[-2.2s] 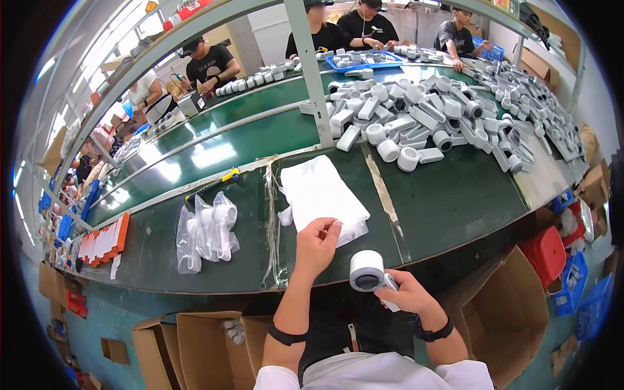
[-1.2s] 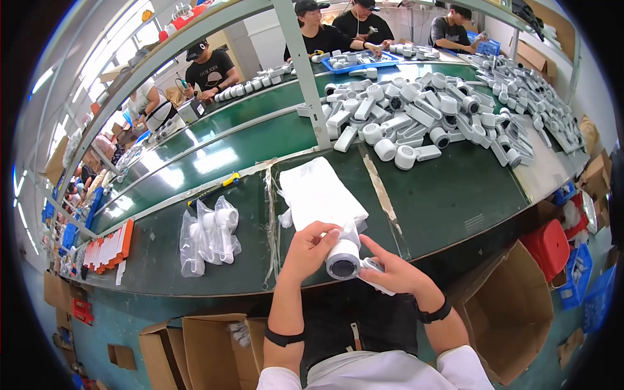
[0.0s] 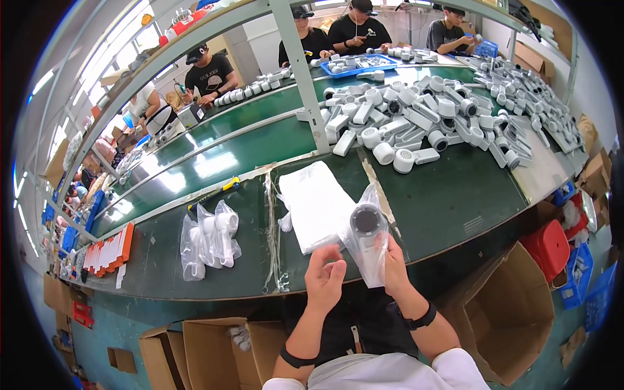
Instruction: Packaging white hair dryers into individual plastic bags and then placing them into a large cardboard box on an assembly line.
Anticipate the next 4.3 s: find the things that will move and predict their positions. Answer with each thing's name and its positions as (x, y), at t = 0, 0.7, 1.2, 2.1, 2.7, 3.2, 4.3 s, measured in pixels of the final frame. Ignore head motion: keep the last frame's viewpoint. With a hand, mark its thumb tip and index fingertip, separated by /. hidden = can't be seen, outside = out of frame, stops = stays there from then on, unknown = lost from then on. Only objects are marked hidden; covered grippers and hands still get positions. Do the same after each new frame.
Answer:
white hair dryer: (369, 237) (311, 236) (300, 237) (292, 233) (290, 244) (294, 241) (284, 245)
clear plastic bag: (368, 232) (320, 235) (302, 235) (292, 231) (293, 241) (299, 237) (281, 242)
left hand: (351, 266)/(344, 250) (320, 256)/(322, 241) (317, 254)/(314, 238) (301, 249)/(306, 236) (303, 251)/(315, 236) (295, 249)/(309, 236) (285, 249)/(297, 238)
right hand: (377, 235)/(364, 236) (374, 260)/(371, 253) (343, 270)/(351, 263) (345, 277)/(354, 272) (327, 257)/(330, 239) (345, 240)/(345, 236) (324, 271)/(323, 261)

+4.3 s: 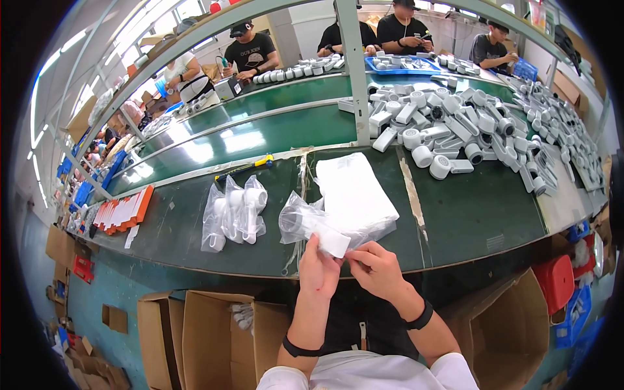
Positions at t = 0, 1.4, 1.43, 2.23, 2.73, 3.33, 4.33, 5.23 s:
white hair dryer: (312, 229) (200, 231) (203, 228) stops
clear plastic bag: (310, 226) (200, 228) (203, 226) stops
white hair dryer: (449, 167) (449, 167) (449, 167) (449, 167) (446, 172) (434, 232) (419, 241) (426, 248)
clear plastic bag: hidden hidden hidden hidden hidden (368, 218) (381, 240) (385, 253)
left hand: (313, 234)/(326, 225) (197, 242)/(191, 237) (200, 241)/(194, 237) (304, 240)/(304, 236) (306, 239)/(305, 235) (362, 239)/(365, 233) (385, 265)/(387, 259) (363, 240)/(369, 239)
right hand: (349, 262)/(350, 251) (362, 253)/(364, 255) (362, 254)/(364, 255) (459, 182)/(469, 168) (458, 188)/(460, 177) (426, 251)/(427, 246) (390, 257)/(400, 248) (401, 263)/(409, 254)

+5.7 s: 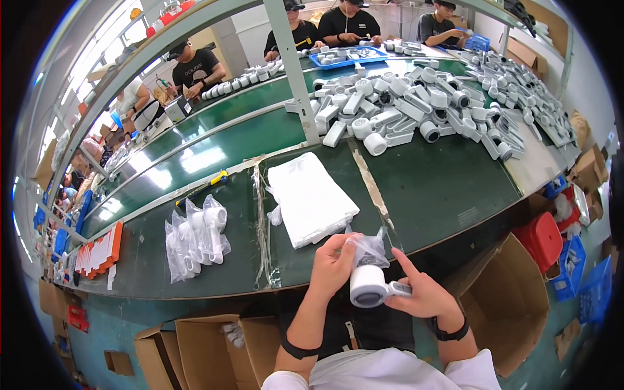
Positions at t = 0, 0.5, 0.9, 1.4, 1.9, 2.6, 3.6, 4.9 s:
white hair dryer: (376, 288) (359, 252) (372, 237) (347, 247) (256, 242) (162, 266) (162, 257) (162, 257)
clear plastic bag: (368, 251) (350, 243) (367, 237) (345, 245) (258, 244) (161, 264) (161, 258) (161, 258)
left hand: (349, 240)/(358, 237) (358, 259)/(364, 244) (377, 289)/(379, 279) (352, 272)/(348, 251) (288, 267)/(280, 253) (176, 278)/(170, 279) (159, 294)/(156, 292) (270, 268)/(270, 268)
right hand: (391, 303)/(394, 257) (364, 270)/(368, 243) (375, 246)/(382, 227) (373, 248)/(371, 238) (364, 262)/(362, 260) (355, 245)/(358, 246) (354, 249)/(357, 250) (417, 146)/(409, 116)

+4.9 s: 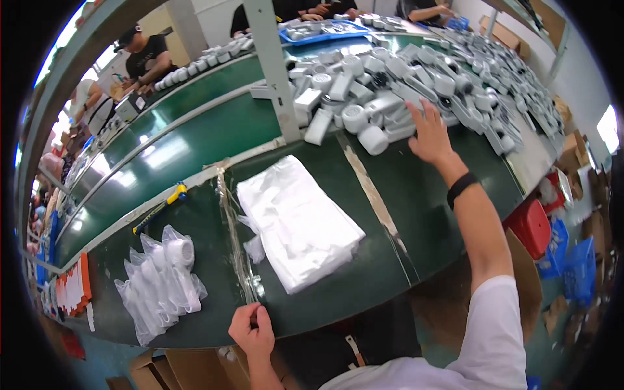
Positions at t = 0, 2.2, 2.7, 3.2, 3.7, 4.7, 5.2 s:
white hair dryer: (384, 137) (380, 154) (389, 189) (397, 200) stops
white hair dryer: (368, 112) (368, 133) (389, 163) (395, 175) stops
bunch of white hair dryers: hidden hidden (405, 121) (397, 120) (398, 123) (411, 149) (411, 149)
right hand: (417, 138)/(409, 103) (390, 161)/(365, 124) (401, 200)/(392, 154) (377, 127)/(392, 96) (387, 131)/(391, 105) (453, 134)/(457, 110) (461, 136)/(450, 113)

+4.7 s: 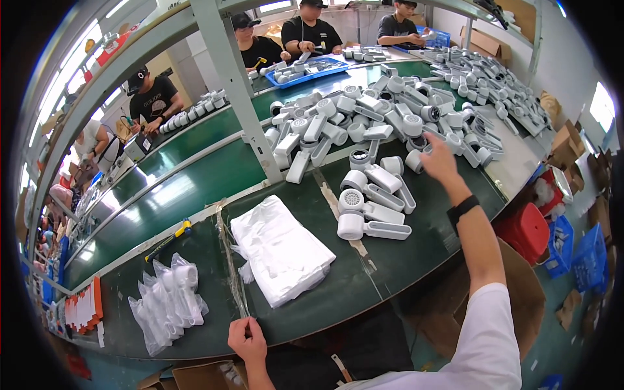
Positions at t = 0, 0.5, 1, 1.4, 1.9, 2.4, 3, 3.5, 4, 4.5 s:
white hair dryer: (421, 128) (419, 129) (432, 139) (437, 158) (387, 249) (360, 248) (356, 251) (355, 254) (355, 337) (338, 335)
clear plastic bag: hidden hidden hidden hidden hidden (286, 257) (290, 257) (295, 267) (312, 287) (320, 292)
white hair dryer: (420, 158) (420, 159) (420, 170) (432, 197) stops
left hand: (251, 320)/(250, 321) (247, 324)/(247, 326) (248, 322)/(248, 323) (254, 316)/(253, 315) (293, 277)/(287, 271) (284, 268)/(282, 266) (287, 263)/(284, 258) (292, 268)/(290, 263) (303, 288)/(302, 284) (309, 299)/(309, 296)
right hand: (423, 158)/(425, 134) (435, 158)/(423, 137) (429, 180)/(428, 161) (441, 190)/(440, 181) (381, 285)/(381, 261) (357, 283)/(359, 264) (356, 286)/(356, 265) (358, 276)/(355, 267) (372, 346)/(361, 335) (361, 342)/(347, 303)

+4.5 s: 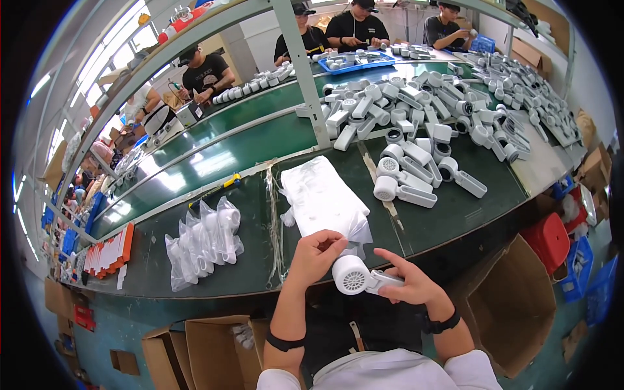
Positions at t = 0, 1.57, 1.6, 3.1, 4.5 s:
white hair dryer: (363, 278) (359, 248) (358, 251) (362, 275) (362, 236)
left hand: (343, 241)/(343, 240) (338, 244)/(336, 241) (331, 240)/(331, 237) (330, 243)/(337, 242) (354, 266)/(352, 254)
right hand: (381, 290)/(375, 254) (372, 265)/(367, 242) (373, 267)/(367, 244) (375, 283)/(363, 233) (372, 242)/(367, 226)

